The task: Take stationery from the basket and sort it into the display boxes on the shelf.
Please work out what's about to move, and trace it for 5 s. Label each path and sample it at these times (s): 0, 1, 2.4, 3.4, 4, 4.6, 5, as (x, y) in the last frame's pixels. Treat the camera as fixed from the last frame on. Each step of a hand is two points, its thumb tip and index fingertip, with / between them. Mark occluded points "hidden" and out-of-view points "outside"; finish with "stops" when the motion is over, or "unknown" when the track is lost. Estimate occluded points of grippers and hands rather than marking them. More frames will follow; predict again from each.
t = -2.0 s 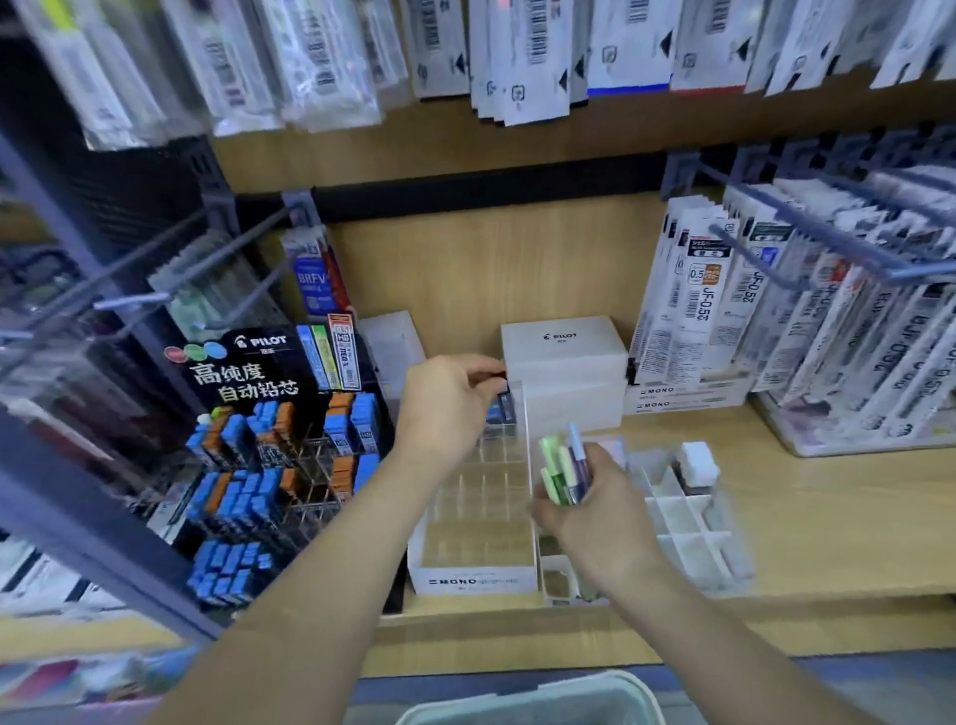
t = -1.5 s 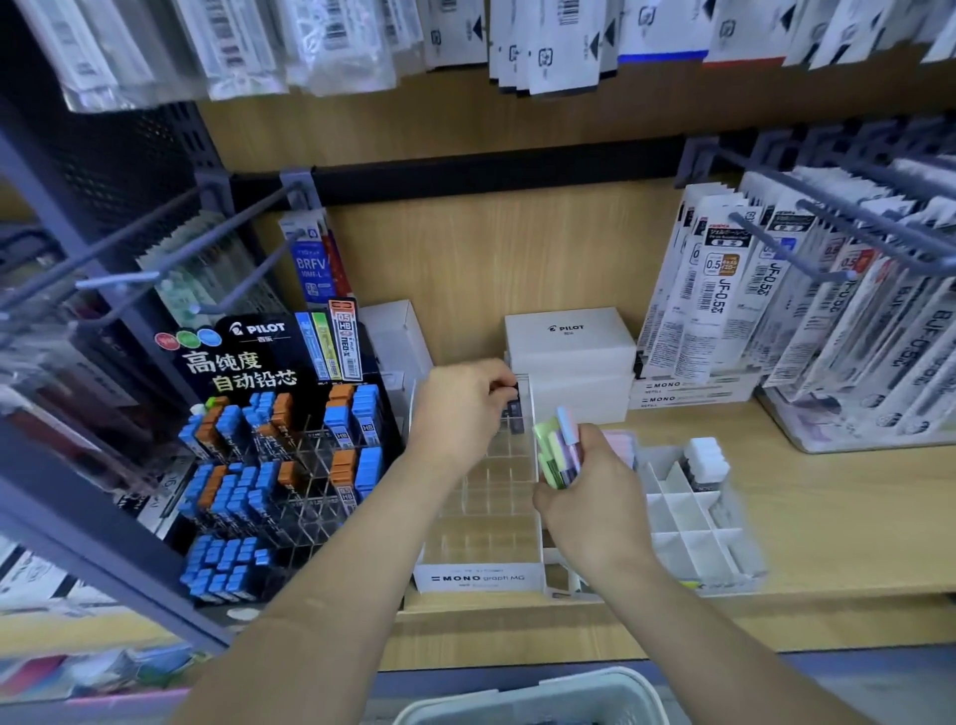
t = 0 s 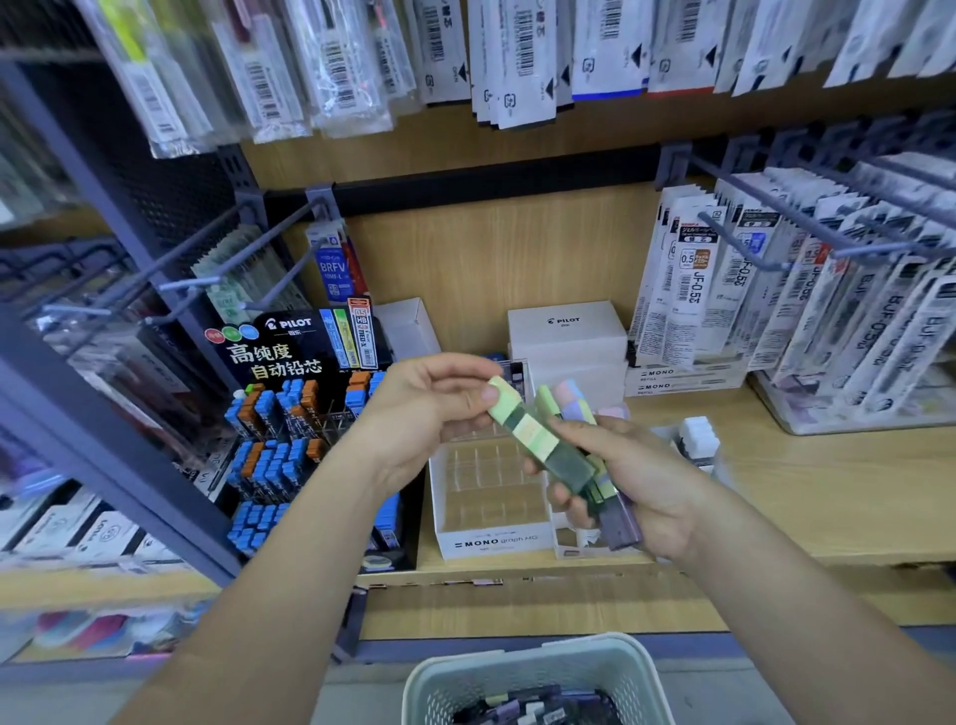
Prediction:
green-capped lead case: (539, 437) (562, 429) (567, 453) hidden hidden hidden hidden
green-capped lead case: (578, 451) (694, 429) (583, 422) (557, 450) stops
purple-capped lead case: (600, 471) (726, 467) (709, 520) (656, 468) (632, 449) (563, 402) (582, 445)
pink-capped lead case: (589, 419) (729, 407) (674, 435) (673, 432) (657, 414) (692, 439) (675, 456)
left hand: (497, 396)/(503, 378) (545, 403)/(554, 387) (556, 382)/(564, 378) (560, 417)/(554, 415) (604, 410)/(610, 396) (538, 367)/(557, 367) (585, 420)/(584, 410)
right hand: (537, 419)/(521, 439) (672, 406)/(679, 421) (638, 421)/(641, 446) (642, 436)/(622, 437) (633, 400)/(604, 432) (695, 416)/(670, 435) (676, 440)/(658, 443)

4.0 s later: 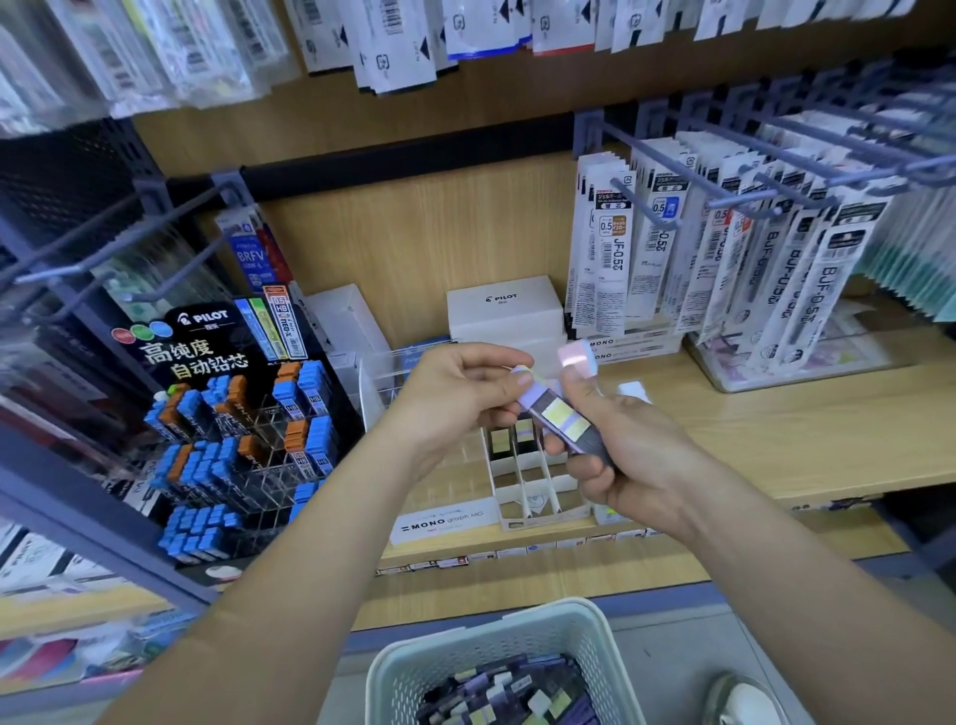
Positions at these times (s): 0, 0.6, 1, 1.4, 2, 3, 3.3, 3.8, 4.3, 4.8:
purple-capped lead case: (560, 417) (494, 376) (521, 419) stops
pink-capped lead case: (586, 381) (623, 403) (608, 421) (596, 424) (544, 400) (552, 415) stops
left hand: (528, 380)/(534, 366) (464, 344)/(483, 342) (520, 394)/(519, 384) (520, 391)/(519, 390) (523, 363)/(526, 354) (549, 394)/(548, 394) (531, 390)/(529, 402) (450, 675)/(458, 686) outside/(482, 721) outside
right hand: (554, 368)/(532, 403) (619, 380)/(598, 400) (604, 405)/(587, 409) (595, 420)/(573, 404) (580, 438)/(583, 431) (573, 462)/(585, 471) (601, 439)/(593, 446) (556, 664)/(544, 672) outside/(543, 681) outside/(529, 711)

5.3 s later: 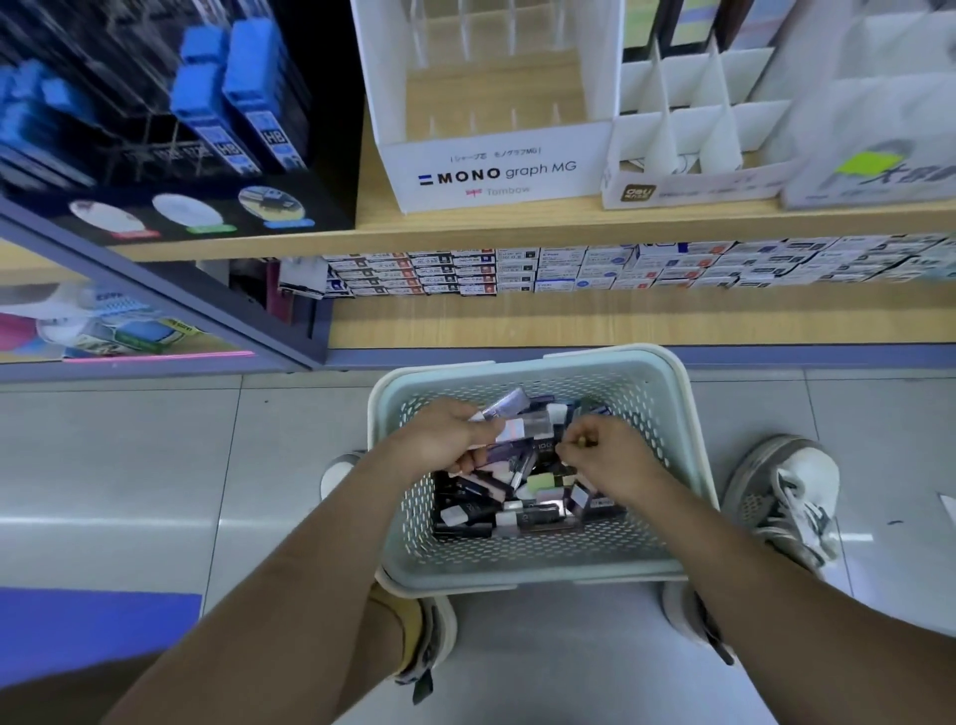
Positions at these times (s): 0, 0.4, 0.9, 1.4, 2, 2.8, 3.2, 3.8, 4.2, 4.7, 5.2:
pink-capped lead case: hidden hidden hidden hidden (554, 369) hidden outside outside outside outside outside
white-capped lead case: (523, 428) (553, 428) (590, 451) (631, 476) (683, 458) hidden hidden hidden hidden hidden hidden
pink-capped lead case: hidden hidden (602, 496) (650, 499) (699, 444) outside outside outside outside outside outside
green-capped lead case: hidden (568, 467) (640, 435) (630, 424) (634, 328) hidden outside outside outside outside outside
left hand: (500, 420)/(491, 439) (550, 436)/(553, 447) (608, 452)/(607, 427) (535, 489)/(550, 457) (549, 377)/(562, 354) unknown
right hand: (559, 447)/(560, 451) (555, 488)/(537, 449) (600, 426)/(582, 437) (594, 459)/(601, 463) (597, 412)/(563, 392) outside outside outside outside outside outside

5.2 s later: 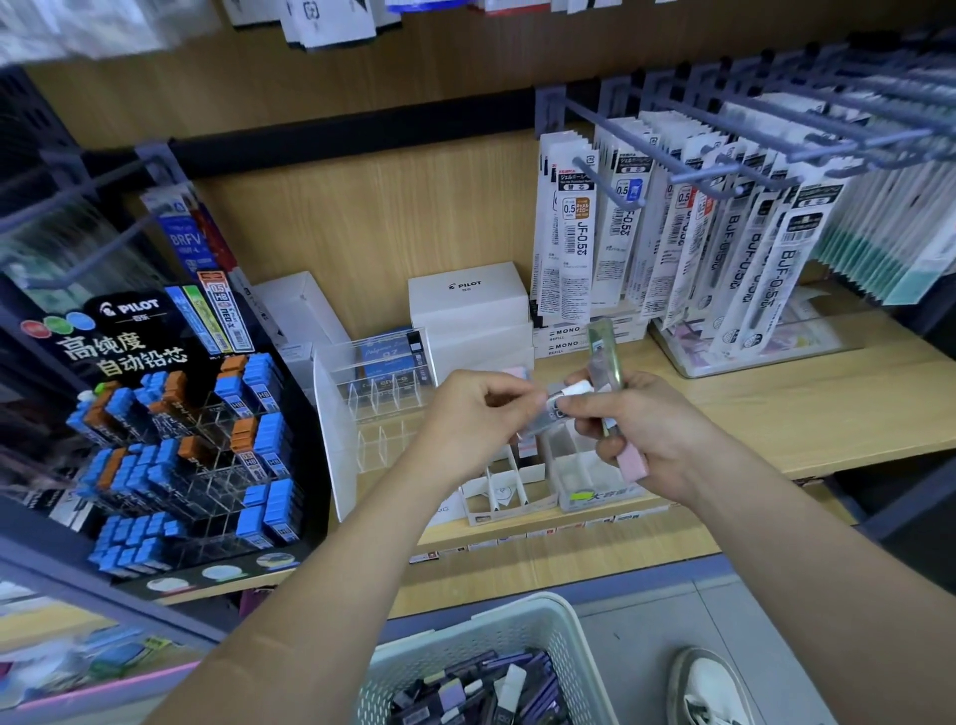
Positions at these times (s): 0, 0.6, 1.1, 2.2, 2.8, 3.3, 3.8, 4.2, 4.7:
white-capped lead case: (554, 407) (518, 388) (601, 378) (601, 391) stops
pink-capped lead case: (623, 445) (635, 410) (707, 424) (684, 424) (658, 430) (506, 399) (511, 415) (522, 426) (521, 420)
green-capped lead case: (605, 368) (658, 343) (721, 379) (687, 379) (685, 361) (643, 385) (632, 394) (625, 405) (622, 405)
left hand: (539, 395)/(547, 397) (516, 385)/(501, 358) (606, 366)/(607, 342) (646, 364)/(657, 366) (670, 433)/(663, 395) (502, 373)/(520, 346) (518, 408)/(523, 388) (532, 406)/(537, 395) (526, 399)/(525, 381)
right hand: (555, 408)/(566, 388) (597, 352)/(585, 373) (690, 388)/(670, 383) (672, 409)/(668, 417) (653, 384)/(652, 390) (655, 355)/(613, 395) (636, 367)/(602, 401) (628, 413)/(612, 407) (622, 391)/(619, 394)

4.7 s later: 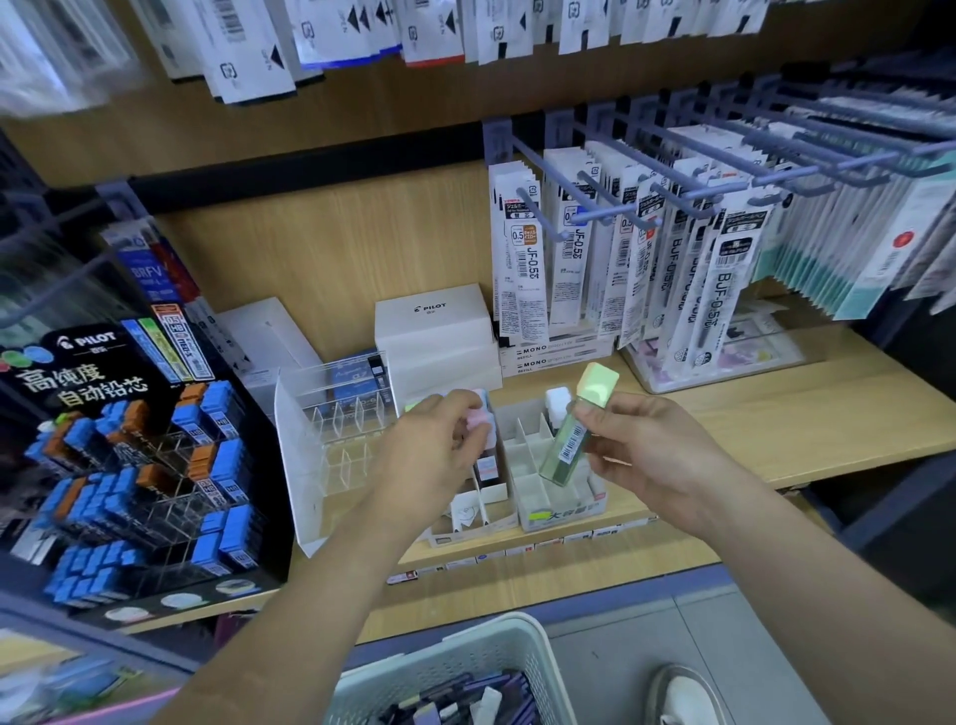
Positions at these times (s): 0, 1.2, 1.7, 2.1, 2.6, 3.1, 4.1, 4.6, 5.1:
green-capped lead case: (578, 425) (421, 446) (425, 457) stops
purple-capped lead case: hidden hidden hidden hidden hidden hidden hidden outside (408, 697)
bunch of pastel lead cases: hidden hidden hidden hidden hidden hidden hidden (458, 718) outside
left hand: (481, 420)/(481, 403) (421, 422)/(416, 408) (419, 434)/(419, 433) (414, 422)/(419, 403) (394, 666)/(401, 678) outside/(412, 717) outside outside outside
right hand: (569, 412)/(566, 415) (523, 449)/(503, 443) (508, 440)/(484, 431) (525, 448)/(502, 445) (513, 664)/(503, 667) outside/(510, 690) outside outside outside

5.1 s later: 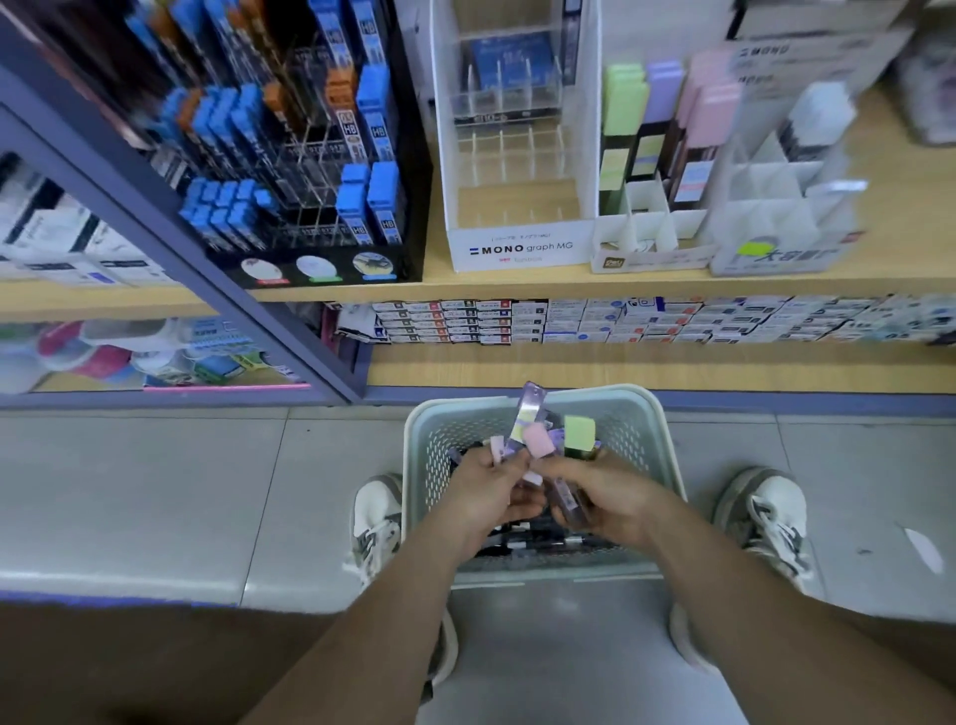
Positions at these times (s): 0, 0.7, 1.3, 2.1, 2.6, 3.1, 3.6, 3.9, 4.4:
purple-capped lead case: (524, 419) (543, 382) (579, 225) (656, 56) (723, 112) (681, 101) (670, 117) (665, 134) (693, 120)
pink-capped lead case: (497, 450) (494, 416) (494, 289) outside outside (682, 44) (673, 65) (668, 76) (721, 32)
bunch of pastel lead cases: (565, 465) (626, 412) (705, 308) (834, 87) (932, 113) outside outside outside (946, 46)
left hand: (525, 453)/(542, 462) (533, 427)/(548, 436) (526, 279)/(529, 297) outside outside (660, 53)/(683, 48) (668, 67)/(677, 61) (651, 92)/(670, 78) (730, 34)/(723, 79)
right hand: (528, 468)/(532, 466) (586, 363)/(569, 387) (664, 205)/(632, 266) (687, 154)/(694, 140) (792, 153)/(795, 157) (840, 80)/(866, 88) (851, 58)/(872, 68) (883, 13)/(877, 59) (845, 1)/(817, 46)

